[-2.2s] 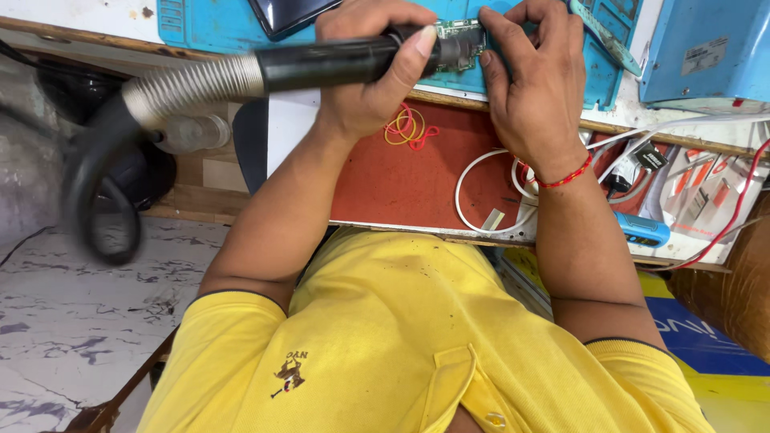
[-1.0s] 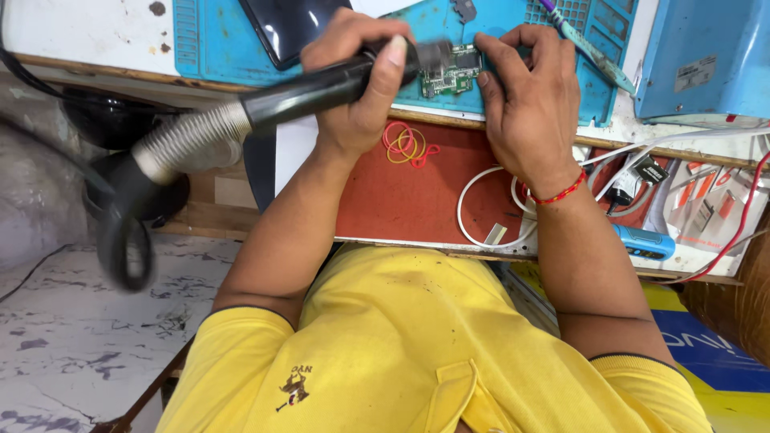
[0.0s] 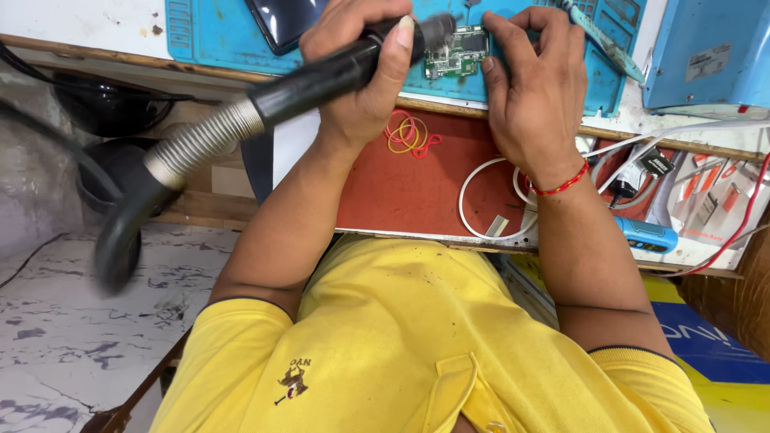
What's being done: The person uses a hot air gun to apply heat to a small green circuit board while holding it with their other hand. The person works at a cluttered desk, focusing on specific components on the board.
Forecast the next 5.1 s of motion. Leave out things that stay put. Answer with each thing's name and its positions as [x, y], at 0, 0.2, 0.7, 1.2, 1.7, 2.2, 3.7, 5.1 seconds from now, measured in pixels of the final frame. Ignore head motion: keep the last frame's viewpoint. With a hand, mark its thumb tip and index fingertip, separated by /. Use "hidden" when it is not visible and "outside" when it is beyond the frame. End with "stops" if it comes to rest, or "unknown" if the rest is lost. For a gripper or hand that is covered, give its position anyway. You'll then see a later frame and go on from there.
black hot air gun with hose: [313, 85] [314, 85] [311, 70] [300, 69] [304, 85] [317, 66] [320, 70] [322, 79]

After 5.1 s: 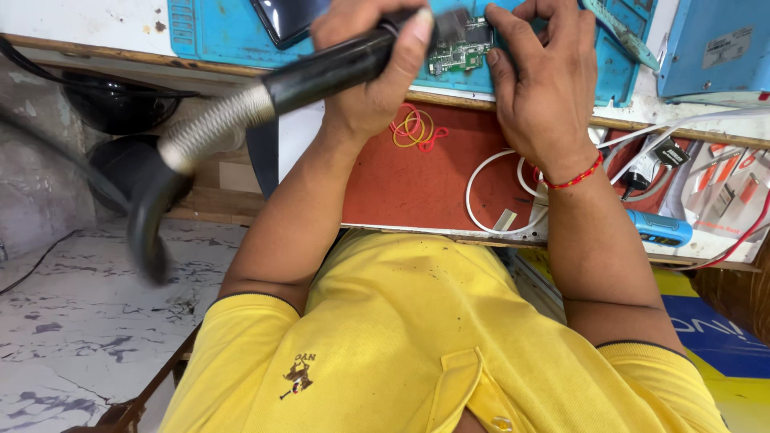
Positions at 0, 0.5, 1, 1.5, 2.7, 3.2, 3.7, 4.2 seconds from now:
black hot air gun with hose: [325, 72] [329, 67] [320, 76] [321, 64] [326, 80] [320, 65] [330, 73] [307, 80]
left hand: [427, 25]/[418, 11] [430, 32]/[427, 17] [425, 24]/[420, 14] [427, 20]/[421, 11] [429, 35]/[426, 19] [425, 23]/[418, 10] [437, 35]/[428, 26] [412, 18]/[410, 7]

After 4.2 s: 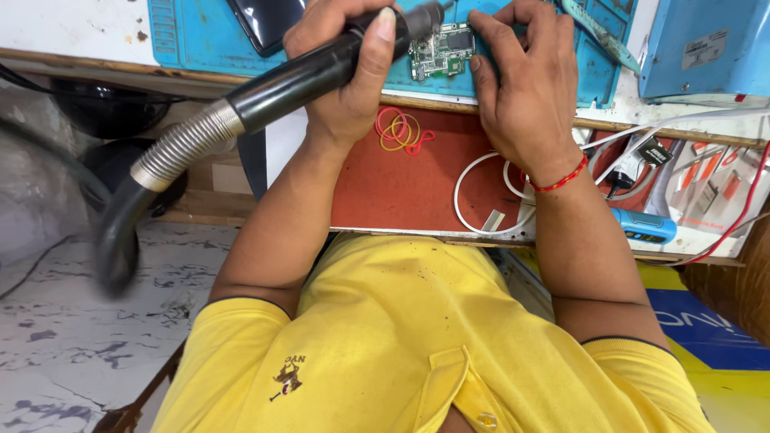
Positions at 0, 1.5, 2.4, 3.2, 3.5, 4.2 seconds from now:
left hand: [394, 25]/[393, 13] [398, 42]/[399, 24] [400, 27]/[398, 18] [393, 39]/[398, 25] [389, 32]/[393, 10] [399, 38]/[402, 20]

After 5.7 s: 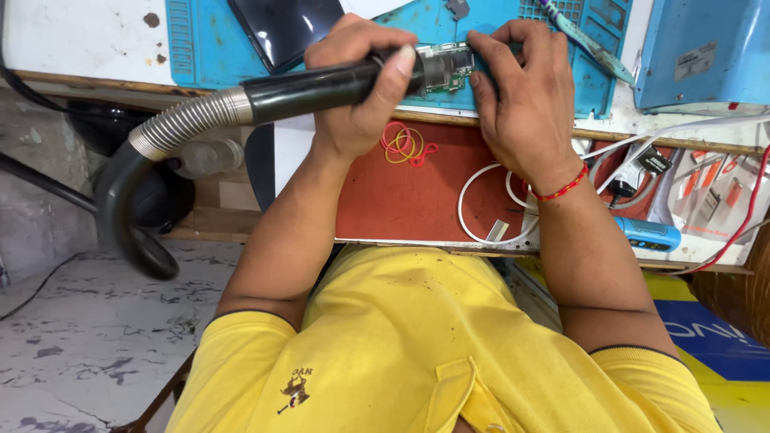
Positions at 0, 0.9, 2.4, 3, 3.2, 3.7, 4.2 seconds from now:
black hot air gun with hose: [309, 91] [313, 100] [300, 97] [308, 95] [301, 92] [305, 89] [294, 110]
left hand: [404, 53]/[403, 38] [406, 61]/[404, 40] [391, 50]/[393, 37] [404, 54]/[401, 39] [400, 50]/[400, 32] [402, 61]/[402, 53] [391, 51]/[389, 34]

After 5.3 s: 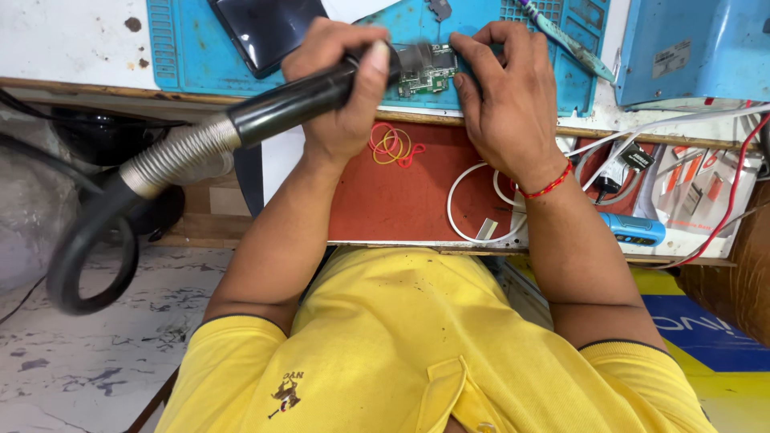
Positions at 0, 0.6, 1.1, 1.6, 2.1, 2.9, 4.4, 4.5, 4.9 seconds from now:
black hot air gun with hose: [291, 105] [293, 95] [294, 108] [288, 98] [308, 95] [296, 86] [311, 95] [295, 91] [296, 91]
left hand: [384, 55]/[383, 42] [386, 53]/[385, 39] [385, 60]/[385, 46] [380, 45]/[377, 27] [398, 56]/[394, 44] [385, 46]/[386, 33] [405, 59]/[393, 75] [391, 54]/[386, 70] [389, 52]/[387, 65]

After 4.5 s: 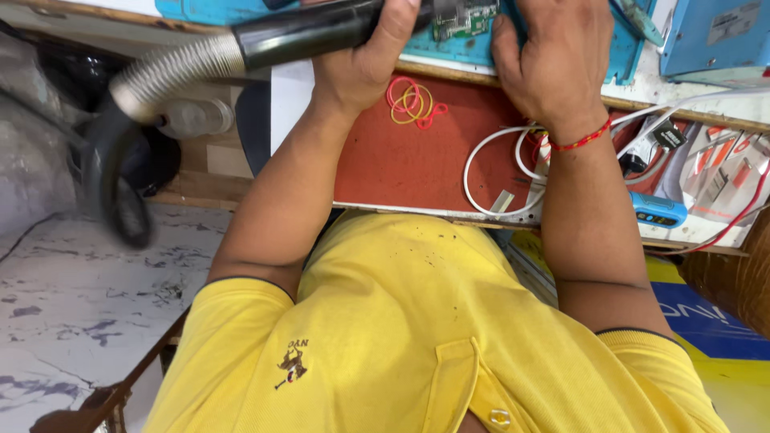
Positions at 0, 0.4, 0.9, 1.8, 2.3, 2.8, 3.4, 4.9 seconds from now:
black hot air gun with hose: [303, 32] [304, 34] [308, 22] [311, 36] [306, 36] [306, 45] [306, 56] [323, 45]
left hand: outside/[408, 15] outside/[408, 11] outside outside/[405, 11] outside/[407, 11] unknown
right hand: [509, 27]/[509, 1] [510, 25]/outside [508, 19]/outside [508, 21]/outside [508, 26]/outside [501, 24]/outside stops

